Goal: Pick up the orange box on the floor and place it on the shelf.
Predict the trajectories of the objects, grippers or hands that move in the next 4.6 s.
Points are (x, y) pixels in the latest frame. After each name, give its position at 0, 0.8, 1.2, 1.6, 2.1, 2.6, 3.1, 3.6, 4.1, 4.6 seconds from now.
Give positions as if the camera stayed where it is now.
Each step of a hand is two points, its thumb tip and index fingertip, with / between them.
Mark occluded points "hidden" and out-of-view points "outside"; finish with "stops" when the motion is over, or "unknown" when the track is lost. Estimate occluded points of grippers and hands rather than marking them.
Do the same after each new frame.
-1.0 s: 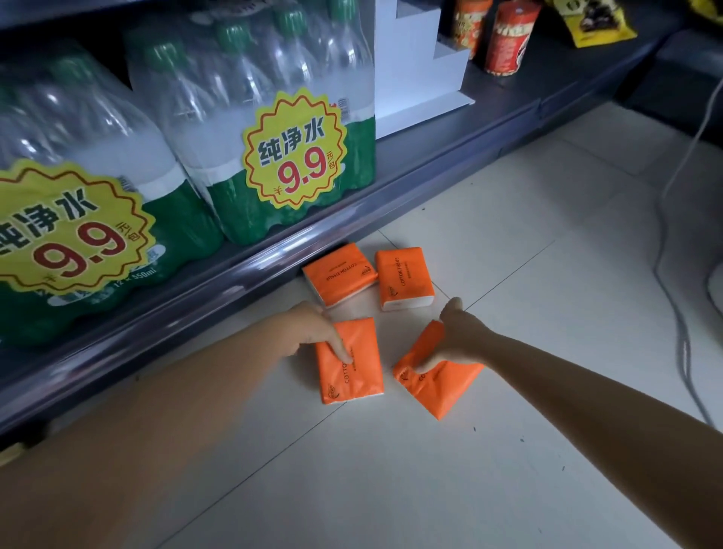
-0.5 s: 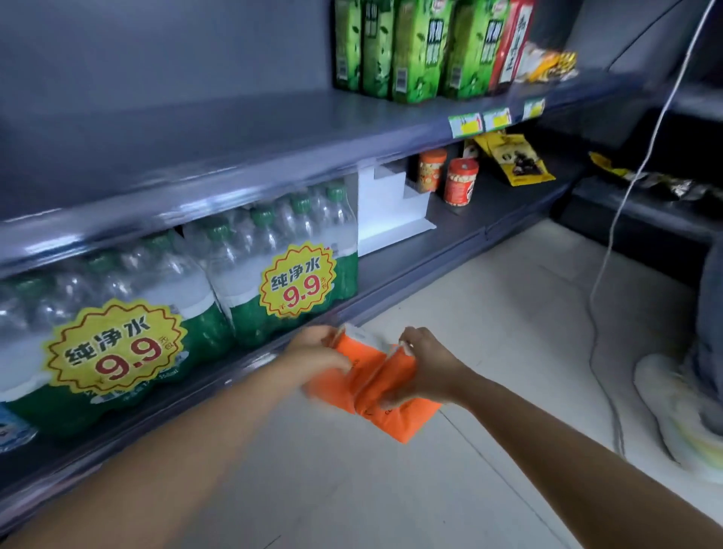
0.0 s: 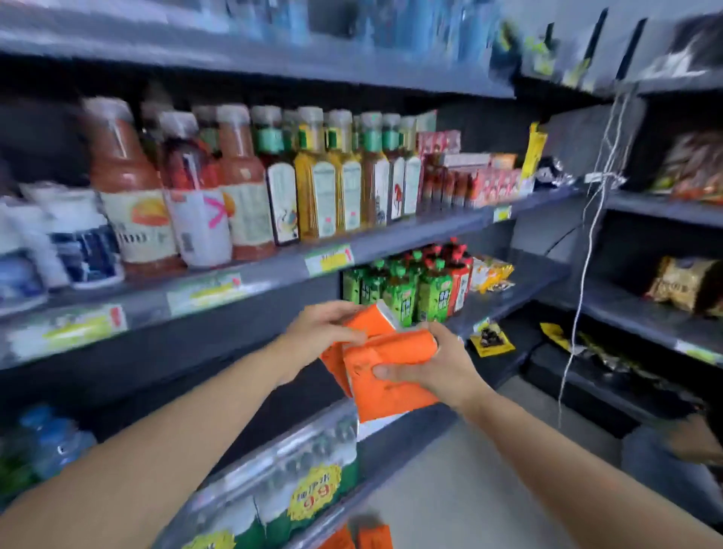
orange tissue pack: (359, 337) outside outside outside outside outside stops
orange tissue pack: (391, 376) outside outside outside (136, 33) (131, 22) stops
left hand: (366, 343)/(370, 317) outside outside outside outside outside outside (287, 14)/(265, 40) (381, 469)/(358, 470) outside/(326, 534)
right hand: (382, 382)/(408, 349) outside outside outside (140, 13)/(157, 10) (140, 7)/outside outside (332, 26)/(354, 44) (433, 482)/(447, 477) outside/(392, 539)

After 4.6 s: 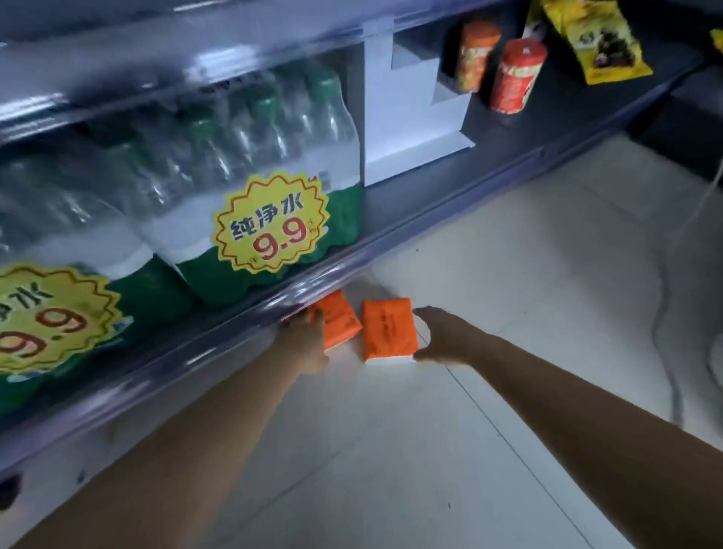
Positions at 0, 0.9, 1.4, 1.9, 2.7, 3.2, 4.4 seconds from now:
orange tissue pack: (336, 318) (350, 433) (305, 440) (301, 448) hidden hidden hidden
orange tissue pack: (389, 329) (399, 371) (393, 381) (405, 363) hidden hidden hidden
left hand: (326, 360)/(316, 308) (353, 442)/(341, 390) (295, 446)/(295, 414) (294, 453)/(285, 422) unknown
right hand: (416, 356)/(414, 317) (385, 373)/(426, 349) (382, 372)/(422, 346) (390, 368)/(424, 350) unknown

